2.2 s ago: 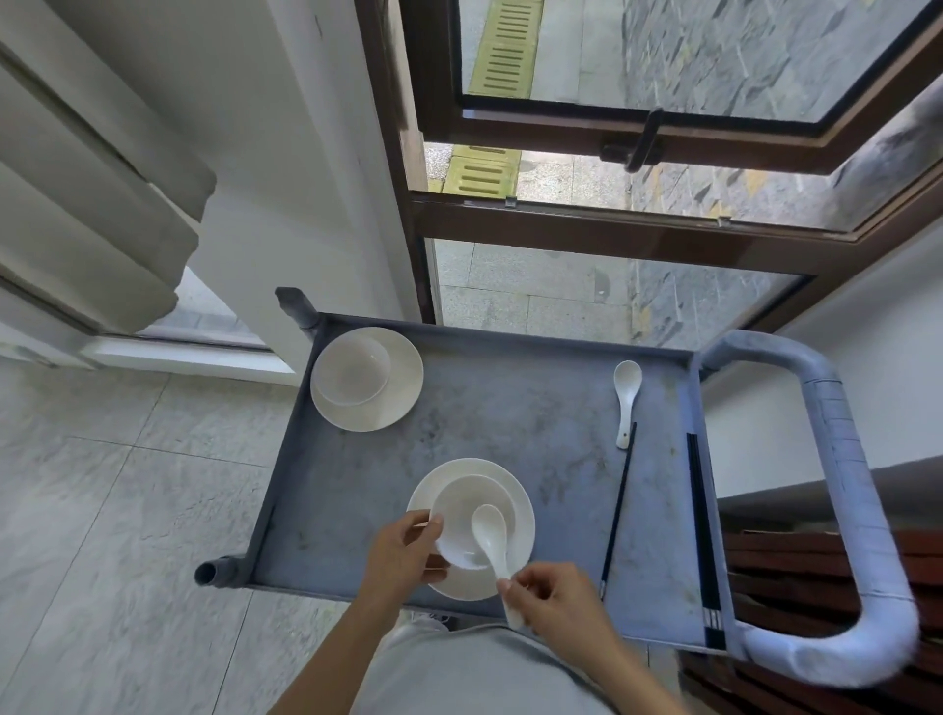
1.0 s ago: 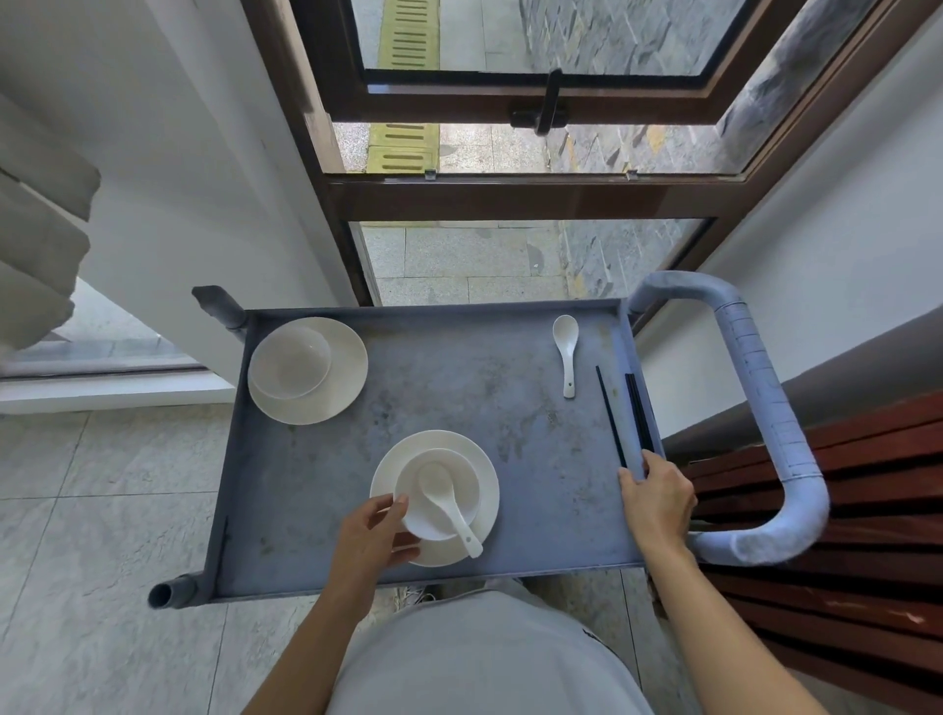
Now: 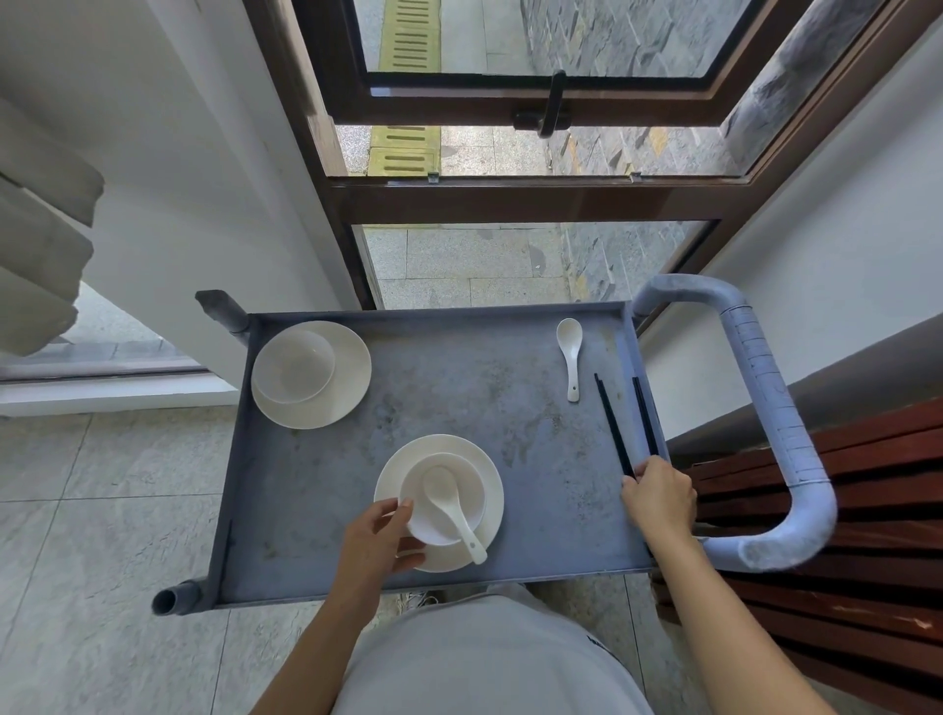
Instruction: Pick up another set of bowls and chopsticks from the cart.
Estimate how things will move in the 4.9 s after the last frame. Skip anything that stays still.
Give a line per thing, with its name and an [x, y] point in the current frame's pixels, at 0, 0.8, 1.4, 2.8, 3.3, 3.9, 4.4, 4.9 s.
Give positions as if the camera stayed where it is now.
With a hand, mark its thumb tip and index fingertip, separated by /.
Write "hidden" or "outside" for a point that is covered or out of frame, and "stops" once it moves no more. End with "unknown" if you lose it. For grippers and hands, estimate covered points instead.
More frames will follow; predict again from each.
white plate: [439, 503] [439, 503] [439, 503] outside outside outside hidden hidden
small white bowl: [442, 498] [432, 496] [432, 497] outside outside outside hidden hidden
white soup spoon: [451, 509] [451, 509] [451, 509] outside outside outside outside hidden
pair of black chopsticks: [626, 464] [485, 487] [477, 484] outside outside outside hidden hidden
left hand: [408, 503]/[412, 503] [395, 500]/[400, 501] [388, 501]/[364, 492] outside outside unknown
right hand: [628, 481]/[635, 482] [479, 497]/[487, 491] [482, 483]/[499, 471] outside outside outside unknown

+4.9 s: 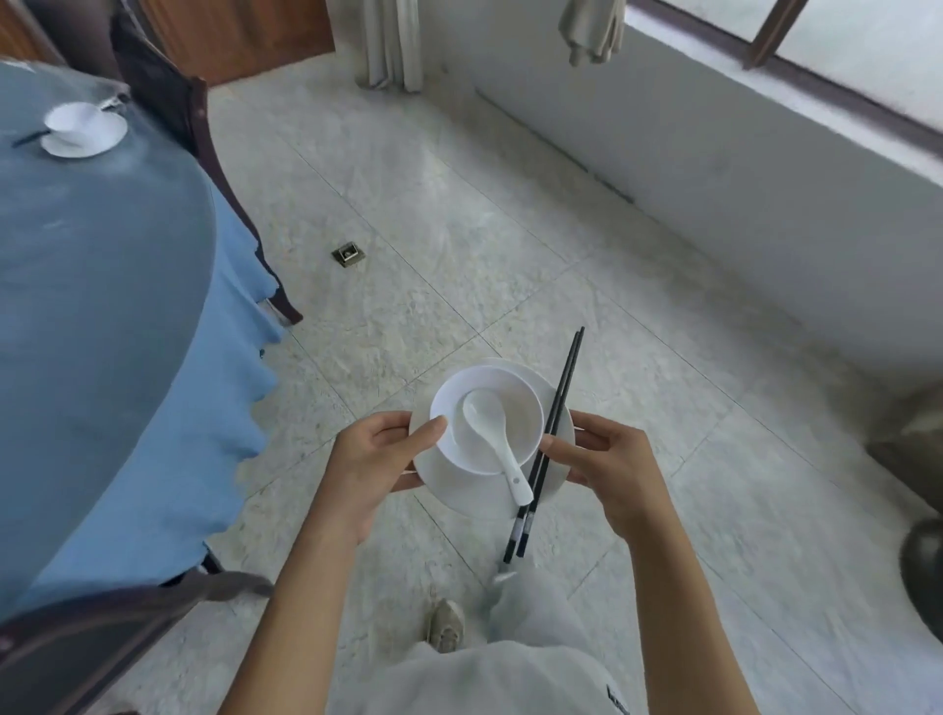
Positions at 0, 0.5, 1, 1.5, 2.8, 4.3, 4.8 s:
white plate: [494, 438] [491, 194] [426, 68] outside outside outside outside
small white bowl: [486, 420] [486, 171] [420, 46] outside outside outside outside
white soup spoon: [497, 439] [494, 188] [428, 60] outside outside outside outside
pair of black chopsticks: [547, 444] [528, 176] [453, 44] outside outside outside outside
left hand: [441, 423]/[428, 417] [457, 165]/[445, 179] [395, 37]/[386, 61] outside outside outside outside
right hand: [542, 442]/[548, 412] [525, 186]/[525, 172] [452, 55]/[450, 48] outside outside outside outside

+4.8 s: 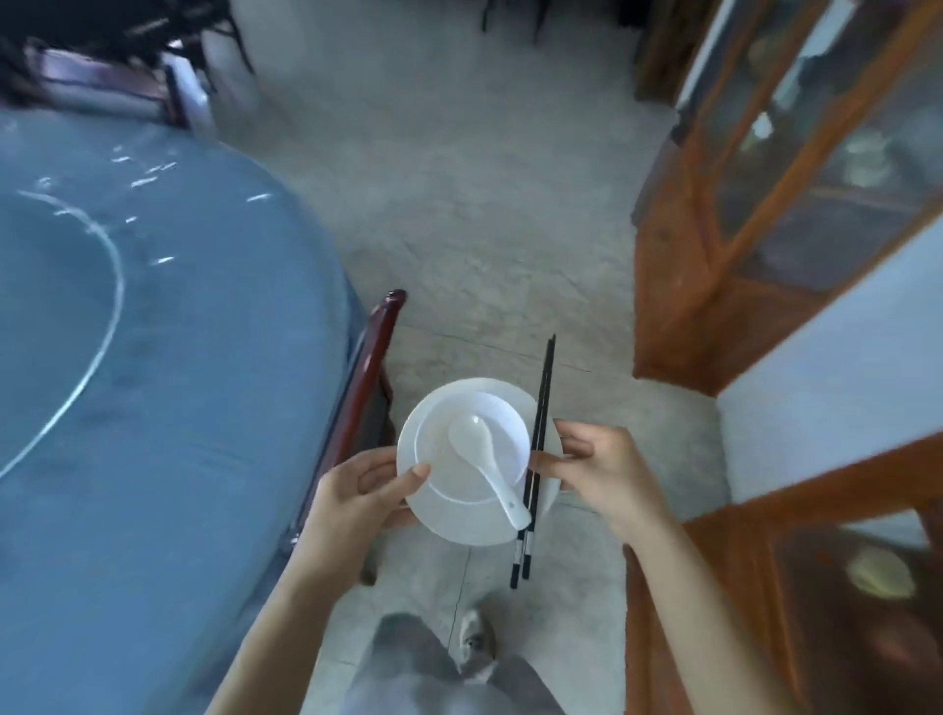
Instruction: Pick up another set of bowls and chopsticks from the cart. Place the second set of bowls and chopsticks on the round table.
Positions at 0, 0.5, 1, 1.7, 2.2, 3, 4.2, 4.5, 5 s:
white plate: [479, 461] [316, 352] [242, 391] [239, 414] [238, 416] [238, 416] hidden hidden hidden
small white bowl: [471, 447] [297, 329] [212, 378] [194, 406] [222, 401] [221, 378] hidden hidden hidden
white soup spoon: [488, 464] [314, 333] [227, 374] [208, 409] [232, 403] [230, 383] hidden hidden hidden
pair of black chopsticks: [535, 460] [346, 308] [244, 340] [238, 363] [239, 366] [235, 347] hidden hidden hidden
left hand: [423, 468]/[418, 451] [273, 361]/[273, 364] [210, 410]/[213, 418] [196, 439]/[169, 455] [201, 436]/[211, 438] [255, 279]/[215, 282] [262, 26]/[224, 8] [229, 9]/outside outside
right hand: [524, 463]/[535, 428] [347, 330]/[339, 309] [261, 365]/[249, 356] [248, 382]/[258, 372] [261, 386]/[263, 366] [284, 253]/[283, 246] [272, 14]/outside outside outside

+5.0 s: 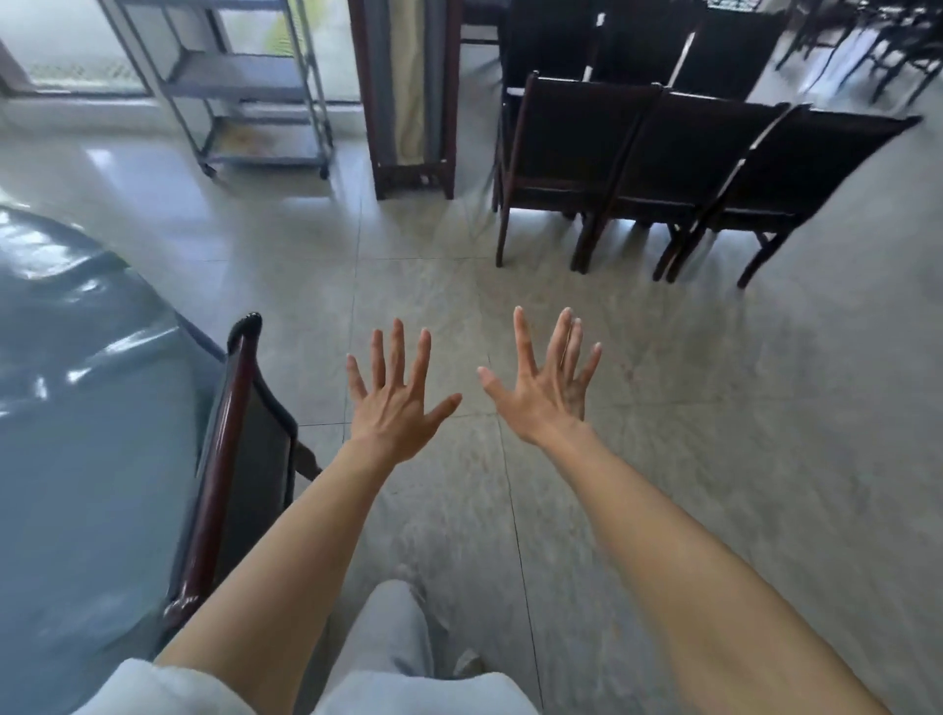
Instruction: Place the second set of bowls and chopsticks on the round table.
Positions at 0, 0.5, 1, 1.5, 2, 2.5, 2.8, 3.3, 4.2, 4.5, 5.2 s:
left hand: [459, 395]/[419, 331] [380, 209]/[345, 170] [362, 121]/[330, 92] [316, 57]/[282, 34] outside outside outside outside outside outside outside
right hand: [483, 367]/[527, 309] [413, 192]/[438, 149] [387, 101]/[404, 70] [332, 47]/[338, 20] outside outside outside outside outside outside outside

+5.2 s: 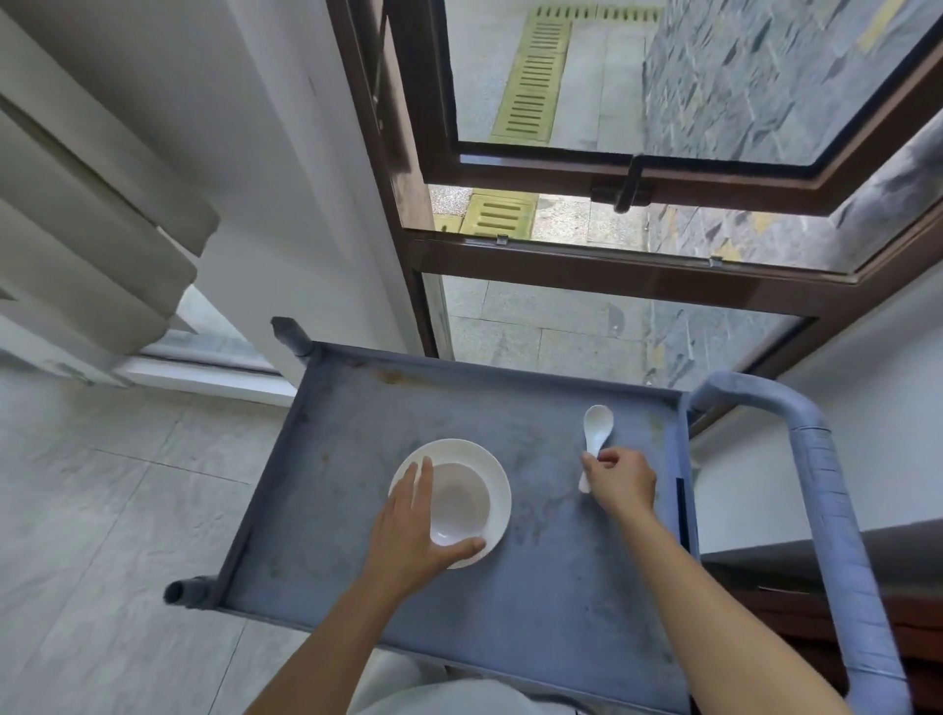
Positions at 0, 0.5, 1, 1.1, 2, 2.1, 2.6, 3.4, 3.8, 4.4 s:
small white bowl: [449, 504] [449, 493] [448, 494] [448, 493] [442, 494] [443, 495] [435, 490] [436, 495] stops
white soup spoon: [594, 442] [453, 509] [458, 487] [458, 487] [458, 487] [458, 487] [458, 487] [458, 487] [446, 488] [447, 494]
pair of black chopsticks: [685, 528] [685, 528] [682, 527] [683, 529] [665, 562] [657, 566] [562, 535] [478, 507] [490, 506] [475, 521]
left hand: [482, 538]/[421, 453] [471, 534]/[427, 442] [472, 539]/[431, 446] [472, 539]/[432, 446] [462, 536]/[423, 447] [462, 535]/[423, 446] [456, 533]/[414, 444] [408, 478]/[382, 453] [401, 494]/[408, 475] [396, 494]/[403, 478]
right hand: [586, 454]/[592, 462] [450, 516]/[463, 531] [642, 557]/[686, 548] [641, 575]/[680, 565] [627, 581]/[668, 569] [632, 582]/[663, 576] [561, 528]/[562, 551] [491, 483]/[517, 486] [493, 485]/[508, 481] [477, 506]/[493, 499]

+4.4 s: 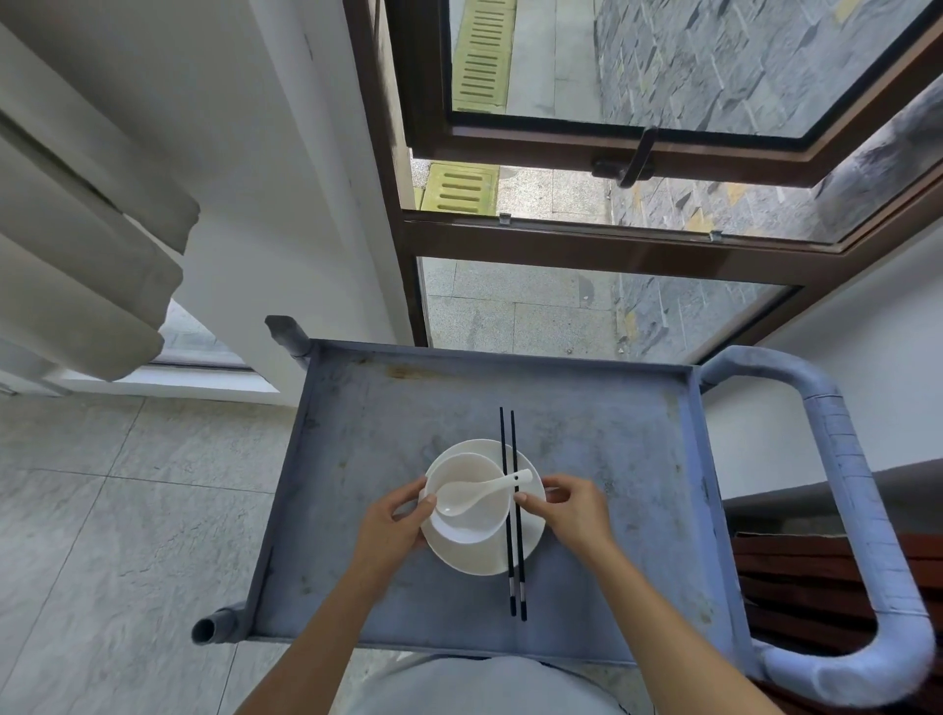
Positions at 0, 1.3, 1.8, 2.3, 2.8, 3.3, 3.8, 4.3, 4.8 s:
white plate: [482, 506] outside outside hidden hidden hidden hidden hidden hidden
small white bowl: [469, 497] outside outside hidden hidden hidden hidden hidden hidden
white soup spoon: [480, 489] outside outside hidden hidden hidden hidden hidden hidden
pair of black chopsticks: [513, 513] outside hidden hidden hidden hidden hidden hidden hidden
left hand: [434, 497]/[435, 478] outside outside unknown
right hand: [513, 498]/[527, 490] outside outside unknown

